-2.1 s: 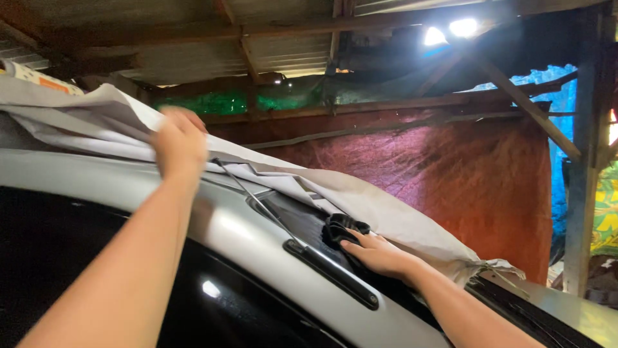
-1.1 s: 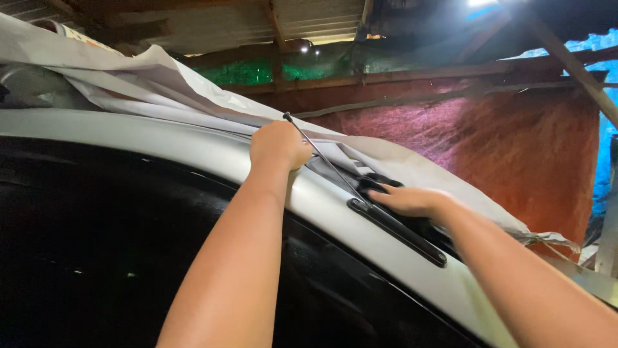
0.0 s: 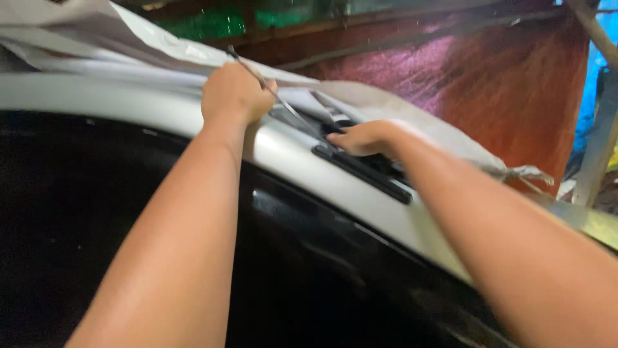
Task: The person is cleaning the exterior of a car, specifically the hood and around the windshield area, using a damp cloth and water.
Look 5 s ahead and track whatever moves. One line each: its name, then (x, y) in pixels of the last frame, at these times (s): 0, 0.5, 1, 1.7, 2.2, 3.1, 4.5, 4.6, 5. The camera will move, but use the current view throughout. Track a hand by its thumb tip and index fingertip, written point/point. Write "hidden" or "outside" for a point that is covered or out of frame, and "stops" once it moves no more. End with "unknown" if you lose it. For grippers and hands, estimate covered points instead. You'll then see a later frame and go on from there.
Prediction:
black cleaning cloth: (348, 135) (357, 139) (408, 168) (366, 142) (420, 170) (440, 208) (483, 233) (478, 227) (475, 220)
left hand: (273, 85)/(261, 92) (277, 90)/(267, 96) (279, 86)/(265, 94) (293, 103)/(279, 104) (283, 100)/(274, 101) (120, 85)/(136, 86) (470, 207)/(461, 188) (471, 209)/(461, 195) (457, 212)/(453, 204)
right hand: (326, 139)/(337, 137) (356, 149)/(359, 139) (355, 150)/(379, 156) (361, 151)/(367, 142) (416, 179)/(415, 168) (447, 222)/(424, 198) (490, 248)/(472, 222) (488, 241)/(474, 220) (475, 230)/(469, 227)

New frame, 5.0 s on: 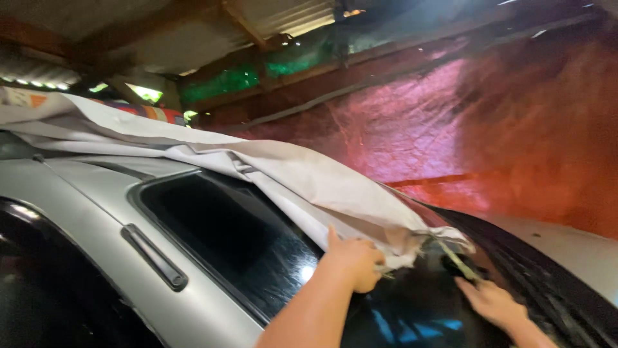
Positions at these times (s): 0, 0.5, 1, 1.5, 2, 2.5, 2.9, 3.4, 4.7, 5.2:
black cleaning cloth: (464, 273) (405, 271) (469, 315) (405, 299) (423, 304) (441, 290) (404, 319) (455, 315) (198, 189) (278, 219)
left hand: (374, 274)/(378, 262) (362, 264)/(372, 254) (371, 264)/(379, 258) (366, 260)/(371, 258) (370, 258)/(373, 257) (380, 262)/(374, 256) (398, 256)/(383, 251) (413, 259)/(392, 251) (73, 157)/(48, 142) (156, 171)/(158, 182)
right hand: (459, 286)/(461, 281) (401, 281)/(403, 258) (454, 320)/(456, 296) (401, 322)/(394, 288) (416, 324)/(409, 288) (430, 310)/(430, 282) outside/(382, 309) (450, 345)/(441, 306) (186, 204)/(211, 189) (265, 238)/(293, 226)

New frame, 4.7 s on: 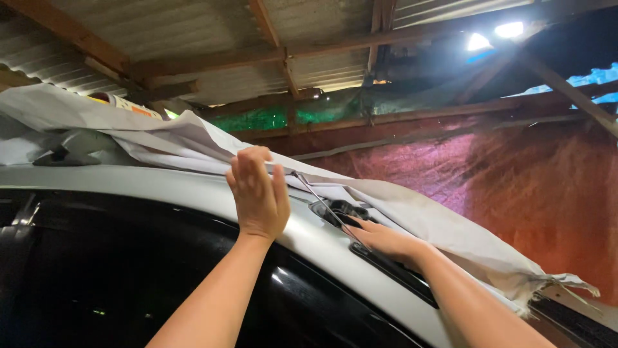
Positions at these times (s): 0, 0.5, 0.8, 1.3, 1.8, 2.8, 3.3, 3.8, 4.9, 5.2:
black cleaning cloth: (343, 215) (423, 251) (397, 229) (394, 225) (471, 274) outside outside outside outside outside
left hand: (290, 169)/(277, 153) (312, 192)/(297, 203) (313, 188)/(299, 199) (312, 186)/(299, 195) (266, 167)/(264, 168) outside outside outside outside outside
right hand: (345, 227)/(342, 216) (424, 267)/(426, 259) (391, 230)/(398, 236) (389, 232)/(397, 238) (475, 276)/(465, 266) outside outside outside outside outside

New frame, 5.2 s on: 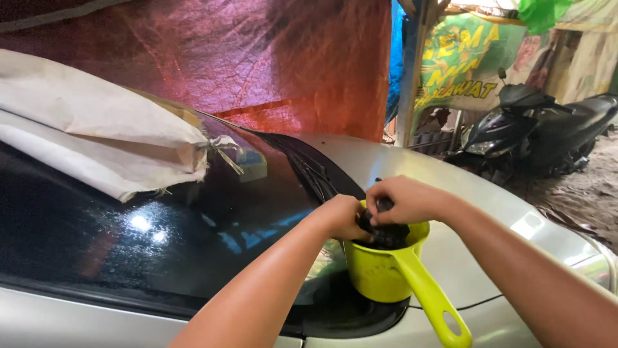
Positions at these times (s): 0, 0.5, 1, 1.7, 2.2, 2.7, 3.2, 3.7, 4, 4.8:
black cleaning cloth: (384, 227) (388, 233) (372, 197) (367, 211) (379, 193) (382, 188) (381, 193) (393, 188) (387, 185) (391, 208)
left hand: (370, 242)/(364, 224) (382, 248)/(371, 212) (364, 220)/(362, 214) (355, 198)/(359, 195) (328, 141)/(378, 163) (387, 196)/(384, 188) (380, 179)/(370, 159) (397, 163)/(380, 143) (332, 139)/(344, 164) (419, 219)/(411, 211)
right hand: (375, 225)/(380, 214) (384, 236)/(374, 222) (386, 142)/(399, 130) (372, 218)/(358, 195) (407, 167)/(368, 148) (403, 152)/(377, 123) (411, 217)/(402, 181) (378, 215)/(369, 190) (393, 194)/(384, 188) (395, 200)/(381, 182)

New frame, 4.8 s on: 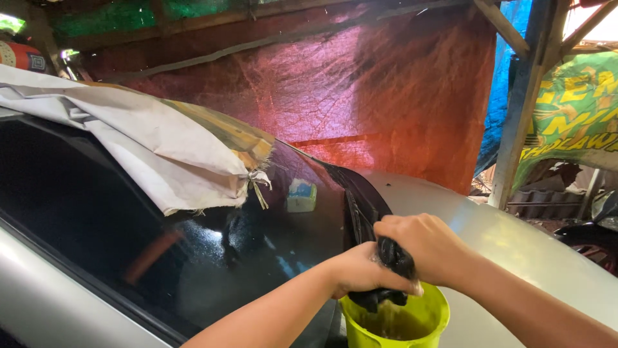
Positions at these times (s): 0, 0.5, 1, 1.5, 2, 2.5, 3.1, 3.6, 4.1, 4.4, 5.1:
black cleaning cloth: (391, 269) (391, 269) (396, 251) (397, 261) (381, 257) (387, 251) (402, 231) (391, 244) (396, 253) (402, 237) (402, 234)
left hand: (417, 290)/(417, 279) (411, 296)/(380, 255) (420, 267)/(409, 262) (422, 273)/(421, 264) (399, 283)/(376, 255) (411, 274)/(385, 248) (365, 176)/(424, 232) (370, 224)/(381, 260) (380, 241)/(381, 275) (385, 230)/(392, 252) (383, 198)/(386, 235)
right hand: (396, 262)/(385, 239) (408, 271)/(391, 256) (410, 250)/(386, 224) (403, 215)/(397, 212) (368, 213)/(374, 225) (381, 205)/(385, 217) (422, 199)/(411, 185) (383, 215)/(389, 217) (395, 236)/(390, 239) (393, 212)/(398, 221) (409, 221)/(398, 203)

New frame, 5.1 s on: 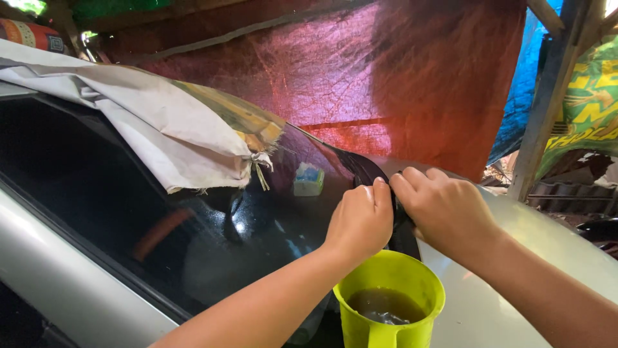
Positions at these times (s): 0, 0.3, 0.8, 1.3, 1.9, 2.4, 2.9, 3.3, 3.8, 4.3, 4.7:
black cleaning cloth: (399, 217) (399, 231) (399, 247) (398, 200) (491, 214) (608, 212) outside (602, 254) outside outside (574, 160)
left hand: (381, 181)/(383, 218) (392, 206)/(379, 235) (395, 220)/(379, 240) (397, 183)/(386, 183) (495, 131)/(489, 138) (593, 149)/(578, 177) outside/(612, 203) outside outside/(609, 193) (605, 173)/(582, 152) (567, 87)/(532, 74)
right hand: (406, 205)/(396, 186) (415, 243)/(418, 231) (409, 276)/(408, 264) (401, 218)/(408, 181) (504, 194)/(492, 184) outside outside outside outside outside (616, 112)/outside

